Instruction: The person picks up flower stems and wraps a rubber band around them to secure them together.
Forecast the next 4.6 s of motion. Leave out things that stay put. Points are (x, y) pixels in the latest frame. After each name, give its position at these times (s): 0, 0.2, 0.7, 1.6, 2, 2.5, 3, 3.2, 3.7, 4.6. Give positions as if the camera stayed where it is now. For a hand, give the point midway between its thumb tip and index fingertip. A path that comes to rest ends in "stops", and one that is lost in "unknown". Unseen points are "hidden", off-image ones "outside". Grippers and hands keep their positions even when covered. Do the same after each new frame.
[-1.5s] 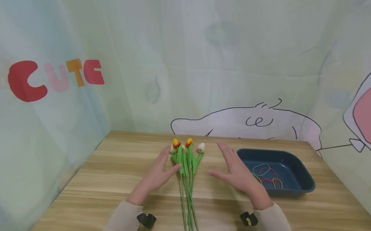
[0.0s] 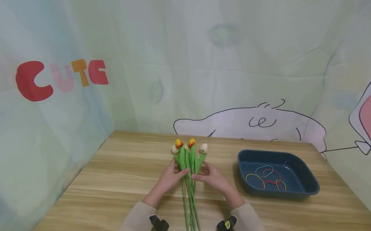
bunch of artificial tulips: (190, 174) (190, 174) (190, 174) (189, 174) (188, 175) (187, 175) (187, 173) (187, 172) (187, 168) (183, 162)
left hand: (179, 162) (180, 164) (184, 166) (186, 171) (187, 177) (187, 177) (186, 174) (186, 173) (186, 168) (182, 158)
right hand: (190, 166) (190, 167) (188, 172) (184, 176) (183, 178) (182, 179) (181, 177) (181, 175) (183, 168) (186, 175)

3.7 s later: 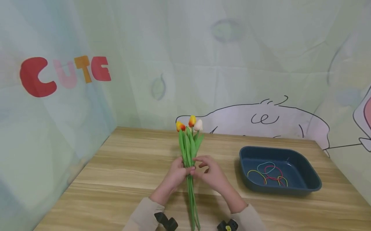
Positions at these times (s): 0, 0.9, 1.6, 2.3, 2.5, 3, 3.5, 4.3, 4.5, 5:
bunch of artificial tulips: (189, 164) (185, 157) (184, 158) (186, 160) (185, 163) (183, 166) (184, 166) (185, 168) (184, 167) (180, 163)
left hand: (188, 164) (184, 154) (184, 155) (187, 157) (187, 161) (187, 165) (189, 168) (189, 169) (188, 168) (184, 164)
right hand: (185, 164) (188, 171) (186, 177) (190, 178) (190, 180) (190, 185) (193, 186) (202, 191) (210, 190) (236, 166)

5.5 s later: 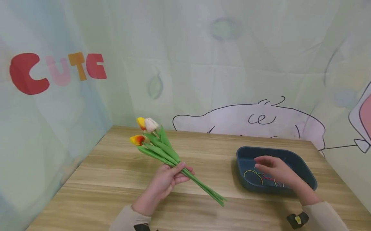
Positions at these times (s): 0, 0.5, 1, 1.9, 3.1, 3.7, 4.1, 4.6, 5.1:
bunch of artificial tulips: (175, 162) (176, 162) (174, 161) (175, 162) (172, 161) (169, 158) (168, 158) (171, 160) (177, 163)
light blue rubber band: (261, 169) (261, 169) (261, 167) (265, 166) (253, 172) (241, 182) (235, 184) (232, 186) (230, 191)
left hand: (179, 163) (180, 163) (178, 163) (178, 162) (175, 160) (171, 157) (171, 156) (174, 158) (181, 163)
right hand: (246, 162) (252, 169) (253, 173) (256, 166) (248, 168) (239, 178) (234, 179) (231, 179) (228, 179)

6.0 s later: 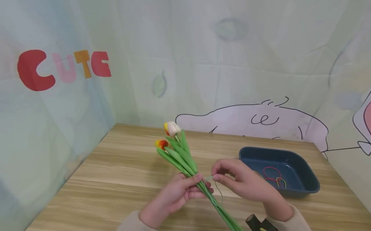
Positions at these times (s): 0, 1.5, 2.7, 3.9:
bunch of artificial tulips: (192, 173) (196, 177) (166, 145) (173, 148)
light blue rubber band: (216, 190) (219, 180) (191, 162) (213, 159)
left hand: (197, 176) (201, 182) (169, 140) (178, 149)
right hand: (206, 177) (218, 158) (187, 184) (234, 155)

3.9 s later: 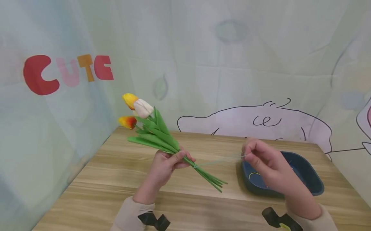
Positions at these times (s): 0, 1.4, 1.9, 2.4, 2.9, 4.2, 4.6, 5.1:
bunch of artificial tulips: (176, 150) (154, 144) (164, 146) (174, 153) (172, 156) (161, 146) (165, 147) (174, 151)
light blue rubber band: (216, 161) (183, 167) (194, 170) (210, 166) (205, 169) (189, 173) (196, 168) (208, 168)
left hand: (180, 151) (157, 138) (168, 145) (178, 157) (173, 159) (163, 142) (167, 144) (175, 152)
right hand: (236, 157) (179, 197) (198, 196) (226, 160) (217, 153) (188, 205) (205, 185) (218, 159)

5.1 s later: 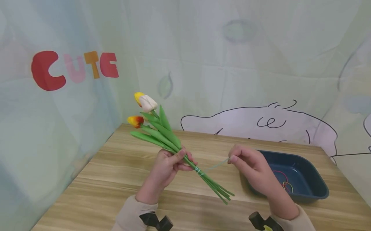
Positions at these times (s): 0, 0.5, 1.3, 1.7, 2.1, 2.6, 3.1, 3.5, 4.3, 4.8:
bunch of artificial tulips: (179, 150) (180, 152) (167, 145) (158, 142) (158, 142) (163, 144) (161, 145) (165, 147) (177, 152) (176, 150)
light blue rubber band: (212, 167) (210, 171) (195, 160) (197, 160) (200, 161) (204, 168) (202, 173) (204, 179) (205, 192) (203, 187)
left hand: (180, 151) (181, 155) (165, 141) (158, 138) (159, 136) (165, 142) (161, 144) (164, 146) (176, 154) (177, 152)
right hand: (223, 159) (221, 156) (207, 174) (210, 180) (216, 181) (224, 176) (227, 177) (225, 180) (212, 184) (206, 187)

